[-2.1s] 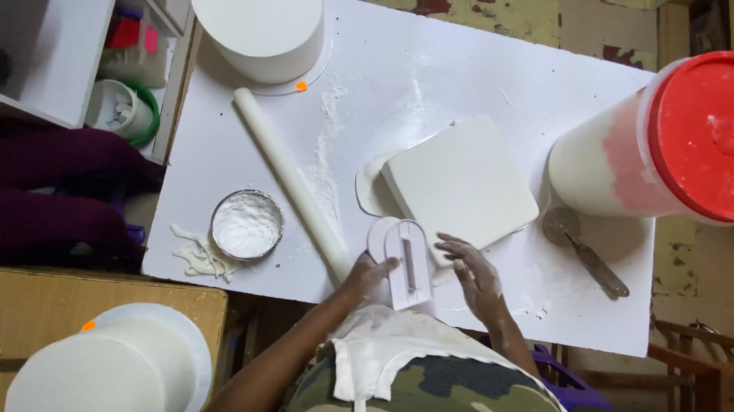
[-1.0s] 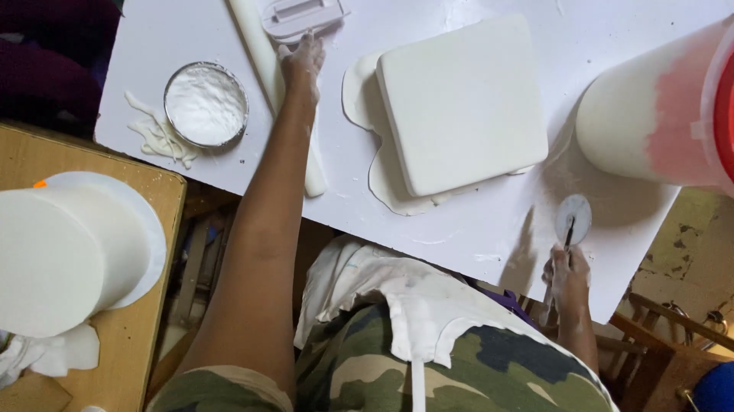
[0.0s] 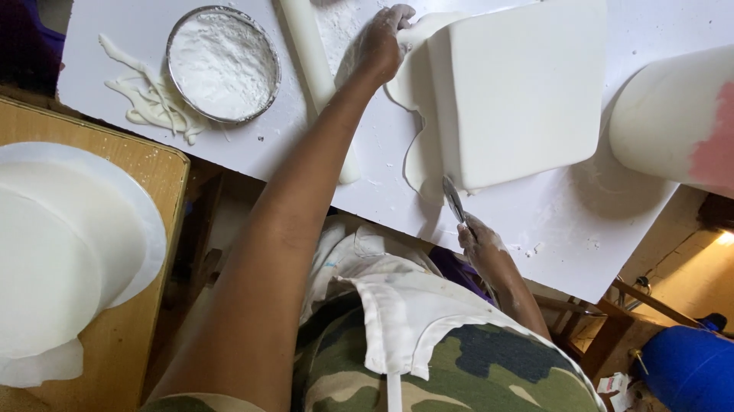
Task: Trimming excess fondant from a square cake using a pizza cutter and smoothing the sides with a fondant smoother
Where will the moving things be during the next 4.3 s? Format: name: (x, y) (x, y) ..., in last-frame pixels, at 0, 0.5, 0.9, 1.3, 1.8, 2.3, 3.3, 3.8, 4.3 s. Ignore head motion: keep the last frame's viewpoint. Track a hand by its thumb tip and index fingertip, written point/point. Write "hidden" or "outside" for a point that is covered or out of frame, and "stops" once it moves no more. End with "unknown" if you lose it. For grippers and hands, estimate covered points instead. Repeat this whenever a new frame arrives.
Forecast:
pizza cutter with metal wheel: (464, 222) (445, 188) (435, 140) (433, 77) (429, 63) (504, 261) (591, 268) (595, 264) (604, 242)
square fondant-covered cake on board: (518, 94) (518, 94) (518, 94) (518, 94) (518, 94) (518, 94) (518, 94) (518, 94) (505, 85)
clump of white fondant trimmings: (417, 114) (420, 110) (419, 109) (419, 117) (401, 137) (402, 190) (530, 236) (518, 211) (518, 211)
left hand: (404, 48)/(413, 15) (401, 56)/(408, 15) (395, 54)/(409, 17) (400, 59)/(409, 19) (382, 121)/(371, 56) (383, 198)/(395, 182) (506, 238)/(521, 214) (419, 187)/(422, 184) (375, 134)/(376, 125)
right hand: (463, 224)/(449, 231) (446, 186)/(436, 182) (435, 135)/(429, 147) (416, 68)/(429, 71) (406, 48)/(415, 64) (484, 259)/(469, 243) (559, 256)/(552, 238) (564, 250)/(549, 243) (576, 232)/(564, 225)

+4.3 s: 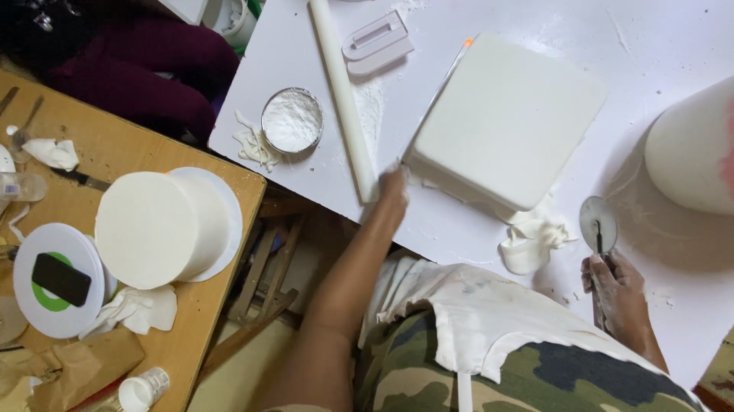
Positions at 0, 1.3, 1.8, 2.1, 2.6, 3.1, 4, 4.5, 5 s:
pizza cutter with metal wheel: (600, 252) (473, 220) (439, 174) (407, 143) (441, 222) (569, 274) (600, 270) (604, 252) (563, 247)
square fondant-covered cake on board: (508, 124) (493, 117) (493, 117) (493, 117) (493, 117) (493, 117) (494, 118) (502, 110) (515, 94)
strip of white fondant: (456, 195) (456, 195) (456, 195) (456, 195) (446, 181) (487, 264) hidden hidden hidden
left hand: (404, 171)/(407, 165) (426, 198)/(432, 176) (429, 198)/(420, 161) (419, 193)/(430, 179) (421, 182)/(416, 150) (489, 277)/(507, 256) (477, 223)/(470, 230) (448, 200)/(440, 204) (414, 148)/(394, 125)
right hand: (594, 257)/(584, 252) (464, 222)/(475, 214) (430, 174)/(436, 162) (393, 144)/(403, 135) (428, 227)/(435, 210) (561, 275)/(555, 271) (598, 269)/(589, 258) (598, 252)/(581, 263) (552, 255)/(546, 256)

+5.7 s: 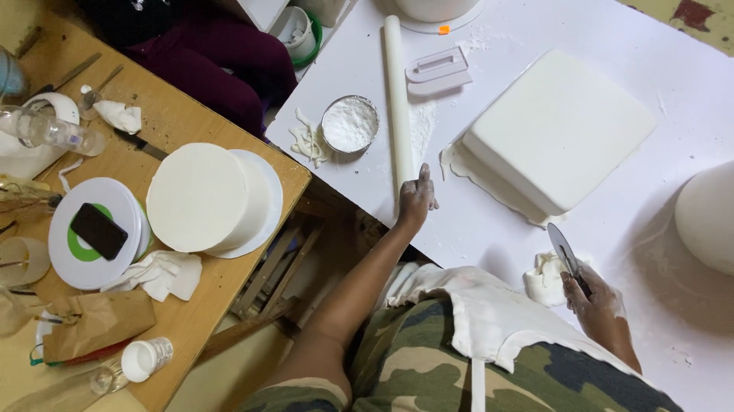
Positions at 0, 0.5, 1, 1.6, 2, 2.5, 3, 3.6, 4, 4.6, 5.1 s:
pizza cutter with metal wheel: (577, 275) (578, 271) (565, 269) (554, 264) (565, 278) (627, 292) (583, 277) (618, 291) (614, 277) (573, 252) (554, 227)
left hand: (426, 168)/(429, 201) (425, 182)/(425, 214) (431, 197)/(434, 221) (458, 244)/(457, 242) (469, 241)/(483, 232) (440, 212)/(429, 209) (465, 185)/(439, 142) (431, 170)/(389, 131) (433, 179)/(406, 140) (479, 220)/(487, 193) (456, 181)/(452, 162)
right hand: (569, 282)/(569, 265) (571, 277)/(566, 270) (558, 276)/(558, 254) (546, 271)/(548, 255) (562, 284)/(556, 265) (609, 298)/(609, 293) (572, 277)/(566, 277) (606, 280)/(595, 290) (601, 271)/(592, 272) (569, 255)/(567, 241) (553, 226)/(546, 220)

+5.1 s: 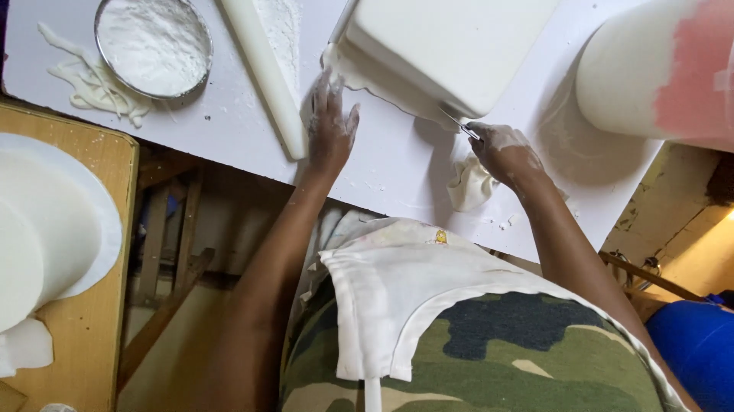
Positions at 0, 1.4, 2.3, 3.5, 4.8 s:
pizza cutter with metal wheel: (475, 136) (447, 173) (562, 204) (528, 171) (456, 110)
square fondant-covered cake on board: (450, 40) (450, 40) (450, 40) (493, 24) (504, 9)
strip of white fondant: (388, 92) (409, 124) (472, 178) hidden hidden
left hand: (355, 103)/(343, 78) (403, 184)/(403, 162) (475, 180)/(472, 165) (381, 95)/(373, 71) (381, 53)/(371, 37)
right hand: (475, 138)/(464, 129) (446, 176)/(433, 165) (542, 203)/(539, 214) (526, 180)/(518, 164) (465, 112)/(458, 126)

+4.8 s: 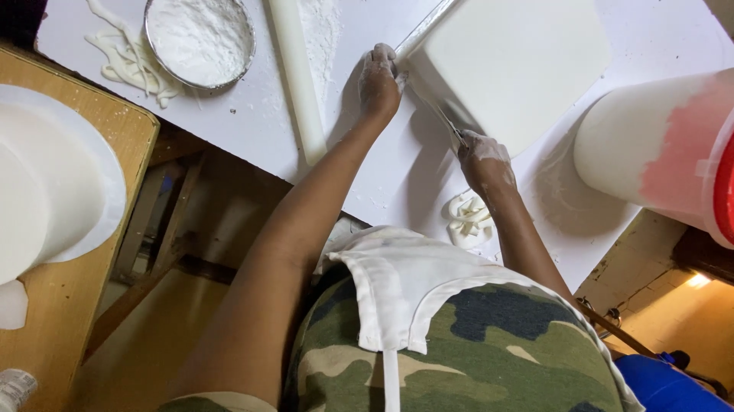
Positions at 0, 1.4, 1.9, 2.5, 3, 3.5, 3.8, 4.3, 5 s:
pizza cutter with metal wheel: (462, 142) (531, 232) (524, 199) stops
white plastic fondant smoother: outside outside outside outside outside outside outside (371, 115) (420, 182)
clump of white fondant trimmings: (469, 220) (469, 220) (466, 203) (471, 204) (481, 209) stops
strip of white fondant: (430, 103) (451, 189) hidden hidden hidden hidden hidden hidden hidden
left hand: (400, 75)/(394, 58) (459, 228)/(467, 219) (442, 199)/(451, 170) (441, 195)/(447, 179) (384, 111)/(382, 96) outside outside (348, 110)/(361, 94) (399, 162)/(413, 146)
right hand: (470, 145)/(462, 156) (527, 228)/(532, 224) (480, 202)/(502, 189) (454, 214)/(465, 194) (500, 184)/(499, 171) (480, 191)/(480, 178) (466, 195)/(464, 180) (443, 167)/(436, 145) (424, 185)/(416, 175)

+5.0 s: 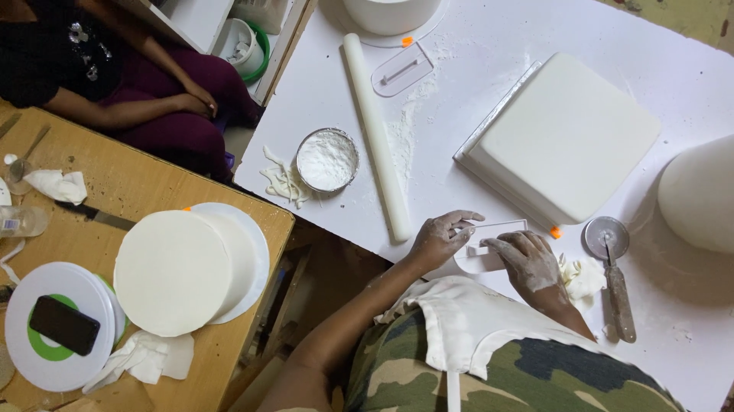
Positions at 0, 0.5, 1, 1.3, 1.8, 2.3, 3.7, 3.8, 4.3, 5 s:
white plastic fondant smoother: (491, 245) (555, 245) (654, 252) (641, 212) (623, 195) (589, 189) (602, 141) (609, 147) (545, 197) (594, 121)
square fondant-covered cake on board: (564, 141) (564, 141) (564, 141) (564, 141) (564, 141) (564, 141) (564, 141) (564, 141) (564, 141) (532, 149)
left hand: (470, 230)/(480, 217) (428, 195)/(439, 199) (426, 143)/(432, 144) (443, 115)/(448, 119) (460, 111)/(459, 135) (484, 89)/(480, 85) (580, 154)/(591, 120) (584, 151)/(593, 119) (516, 204)/(518, 236) (418, 160)/(429, 163)
right hand: (497, 249)/(488, 241) (570, 241)/(564, 237) (675, 255)/(659, 241) (648, 217)/(638, 208) (625, 198)/(605, 191) (588, 189)/(571, 188) (611, 140)/(573, 143) (616, 140)/(583, 144) (528, 210)/(533, 215) (586, 110)/(571, 112)

